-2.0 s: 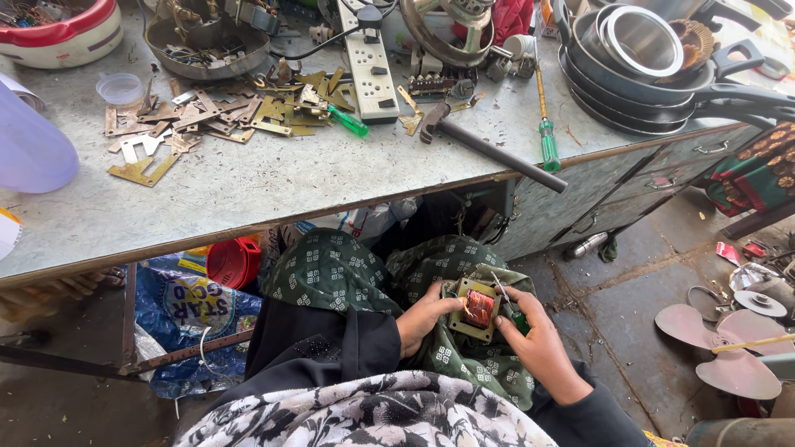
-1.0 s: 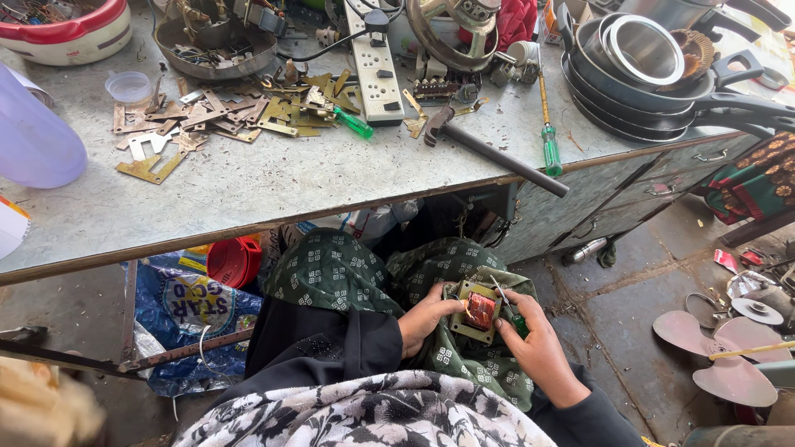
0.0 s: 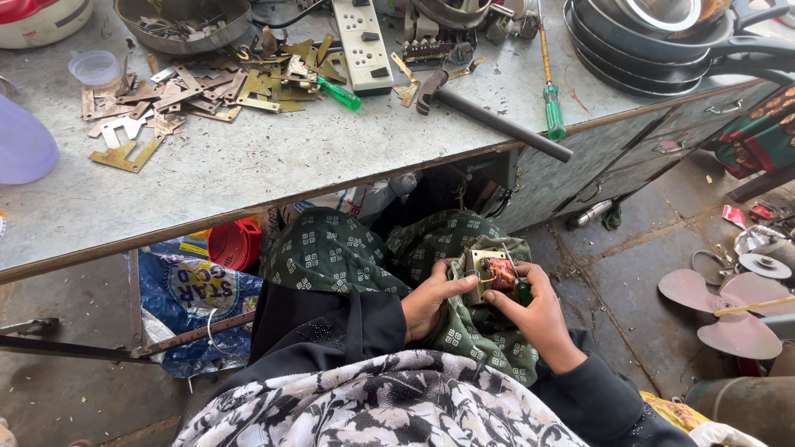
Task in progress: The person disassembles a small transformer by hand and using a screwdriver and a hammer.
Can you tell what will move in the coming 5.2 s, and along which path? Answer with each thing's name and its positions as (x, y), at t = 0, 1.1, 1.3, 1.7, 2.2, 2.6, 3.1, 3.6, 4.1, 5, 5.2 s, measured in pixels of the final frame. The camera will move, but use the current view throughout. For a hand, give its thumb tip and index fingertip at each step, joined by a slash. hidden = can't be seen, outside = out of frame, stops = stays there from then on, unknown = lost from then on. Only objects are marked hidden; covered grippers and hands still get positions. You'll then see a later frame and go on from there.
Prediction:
small transformer with copper coil: (493, 274) (487, 268) (488, 271) (494, 281) (490, 282) (490, 292) (490, 292) (488, 298) (484, 298) stops
green-handled screwdriver: (520, 283) (527, 253) (526, 259) (523, 273) (532, 280) (532, 271) (528, 266) (529, 278) (519, 284) (499, 269) (498, 266)
left hand: (470, 277)/(466, 263) (484, 304)/(479, 252) (482, 303)/(480, 251) (480, 311)/(483, 245) (477, 312)/(485, 242) (474, 310)/(486, 239) (476, 315)/(488, 238) (470, 286)/(487, 242) (473, 275)/(484, 246) stops
right hand: (488, 294)/(509, 269) (503, 280)/(500, 251) (506, 280)/(501, 251) (513, 308)/(506, 255) (517, 295)/(514, 263) (514, 280)/(512, 267) (501, 271)/(505, 267) (503, 286)/(505, 273) (505, 287)/(489, 272) (490, 276)/(488, 273) (489, 274)/(487, 270)

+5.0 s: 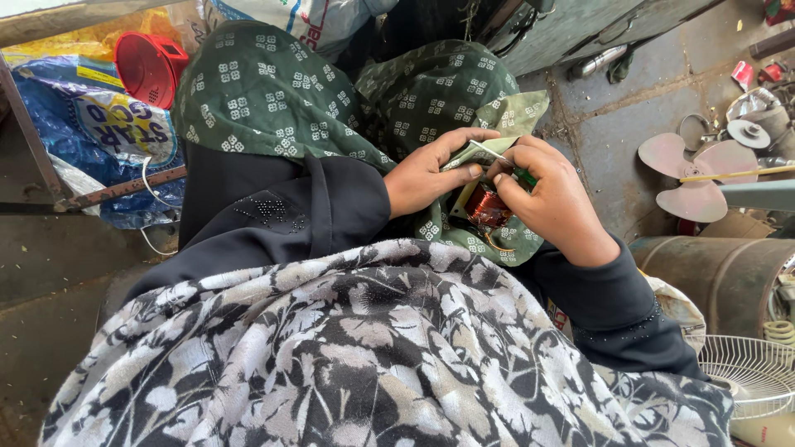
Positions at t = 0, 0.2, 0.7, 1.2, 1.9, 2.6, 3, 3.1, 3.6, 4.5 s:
green-handled screwdriver: (515, 170) (515, 166) (511, 174) (563, 204) (539, 204) (529, 194) (522, 189) (527, 196) (519, 181) (523, 193)
left hand: (477, 173)/(498, 137) (477, 172)/(495, 135) (476, 173)/(494, 138) (467, 164)/(488, 133) (477, 247)/(508, 154) (495, 229)/(498, 154) (497, 221)/(489, 151) (495, 226)/(492, 157) (496, 221)/(496, 158) (489, 219)/(497, 159)
right hand: (502, 178)/(499, 173) (500, 175)/(499, 169) (501, 185)/(495, 182) (552, 220)/(544, 198) (557, 250)/(549, 208) (547, 240)/(539, 198) (530, 229)/(531, 189) (541, 235)/(539, 195) (525, 214)/(525, 174) (526, 226)/(529, 187)

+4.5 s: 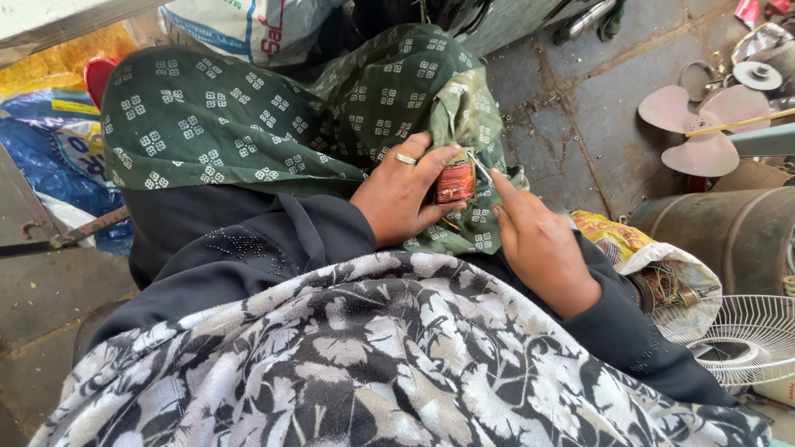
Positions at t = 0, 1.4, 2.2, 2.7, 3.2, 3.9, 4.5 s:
small transformer with copper coil: (455, 181) (444, 162) (449, 175) (444, 178) (433, 154) stops
green-handled screwdriver: (489, 178) (487, 195) (491, 209) (484, 204) (486, 171) (468, 154) (520, 159)
left hand: (458, 209)/(457, 146) (452, 191)/(445, 130) (463, 211)/(441, 129) (459, 208)/(437, 135) (450, 163)/(409, 126) (452, 164)/(405, 132) (443, 160)/(409, 119)
right hand: (497, 211)/(495, 170) (505, 227)/(496, 193) (508, 244)/(497, 206) (498, 244)/(492, 196) (505, 220)/(494, 168) (490, 201)/(474, 153) (505, 167)/(508, 120)

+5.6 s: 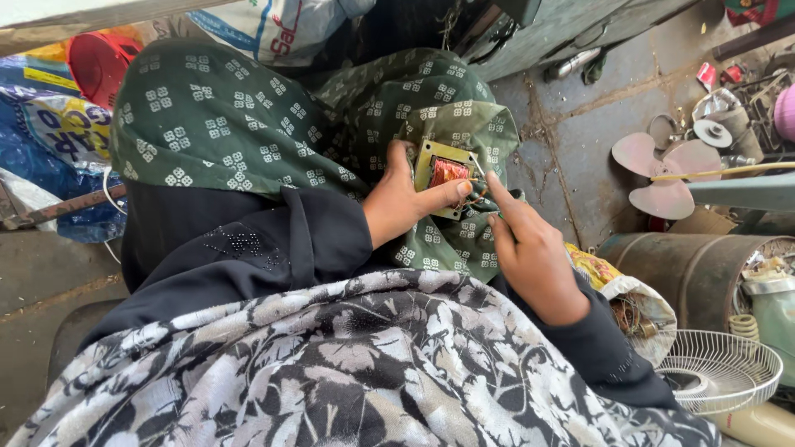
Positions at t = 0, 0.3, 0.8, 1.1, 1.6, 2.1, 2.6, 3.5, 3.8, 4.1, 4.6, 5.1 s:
green-handled screwdriver: (486, 183) (483, 179) (501, 195) (536, 200) (521, 213) (498, 194) (499, 197) (501, 191) (498, 199) (498, 192) (490, 184) (498, 190)
left hand: (461, 188)/(420, 147) (466, 194)/(417, 141) (461, 187)/(432, 145) (459, 189)/(441, 147) (462, 188)/(439, 139) (467, 202)/(428, 141) (457, 193)/(424, 144) (469, 182)/(430, 139) (468, 184)/(430, 139) (467, 187)/(429, 137) (456, 170)/(429, 140) (463, 178)/(429, 141)
right hand: (494, 221)/(493, 174) (498, 222)/(492, 176) (494, 212)/(498, 168) (521, 202)/(525, 178) (517, 223)/(514, 188) (509, 229)/(507, 199) (504, 230)/(505, 192) (508, 236)/(507, 195) (509, 242)/(504, 202) (508, 234)/(505, 194) (499, 222)/(494, 183) (508, 232)/(505, 192)

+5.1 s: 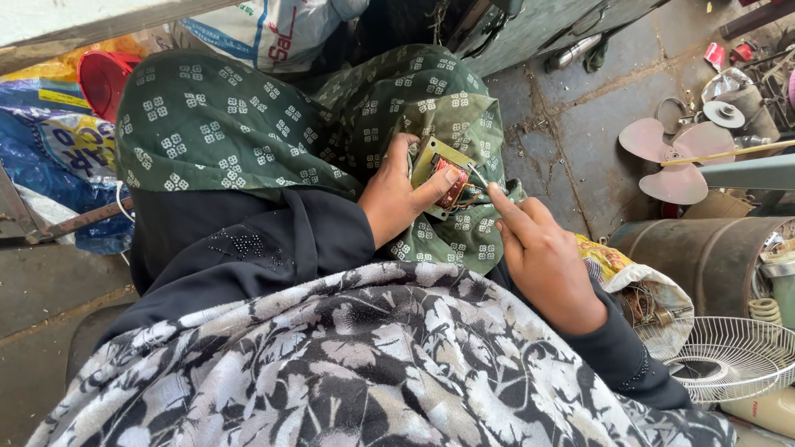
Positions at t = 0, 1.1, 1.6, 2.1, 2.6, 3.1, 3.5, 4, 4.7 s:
small transformer with copper coil: (442, 176) (442, 193) (440, 200) stops
green-handled screwdriver: (487, 186) (465, 184) (451, 179) (482, 195) (476, 192) (477, 188) (479, 194) stops
left hand: (452, 175)/(418, 141) (456, 203)/(436, 156) (454, 212)/(438, 161) (451, 221)/(438, 169) (459, 230)/(439, 170) (452, 219)/(436, 175) (454, 219)/(436, 166) stops
right hand: (500, 228)/(494, 188) (488, 222)/(472, 184) (480, 212)/(458, 180) (514, 226)/(492, 191) (510, 219)/(483, 190) (499, 207)/(484, 182) (508, 224)/(486, 192) (501, 217)/(484, 190) (505, 225)/(488, 196)

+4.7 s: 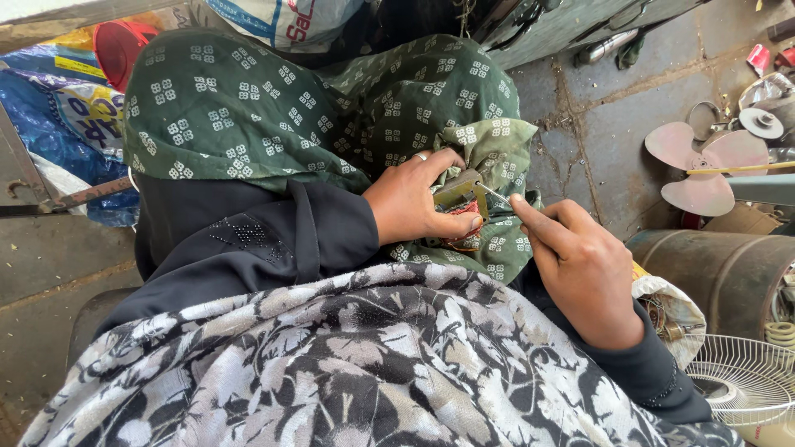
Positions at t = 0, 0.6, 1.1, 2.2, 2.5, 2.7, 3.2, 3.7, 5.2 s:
small transformer with copper coil: (461, 204) (459, 203) (460, 197) (465, 171) (479, 171) (475, 167) (469, 162) (459, 162) (455, 155)
green-handled screwdriver: (503, 199) (500, 197) (492, 187) hidden hidden hidden (486, 212) (459, 210) (503, 180)
left hand: (474, 226)/(460, 168) (474, 223)/(459, 167) (476, 217)/(457, 165) (460, 157)/(452, 134) (475, 159)/(463, 136) (475, 158)/(472, 137) (467, 153)/(445, 132) (467, 151)/(435, 134) (444, 131)/(424, 130)
right hand: (528, 230)/(512, 199) (518, 224)/(508, 194) (517, 218)/(503, 188) outside outside outside (503, 258)/(492, 212) (484, 252)/(463, 211) (508, 211)/(502, 166)

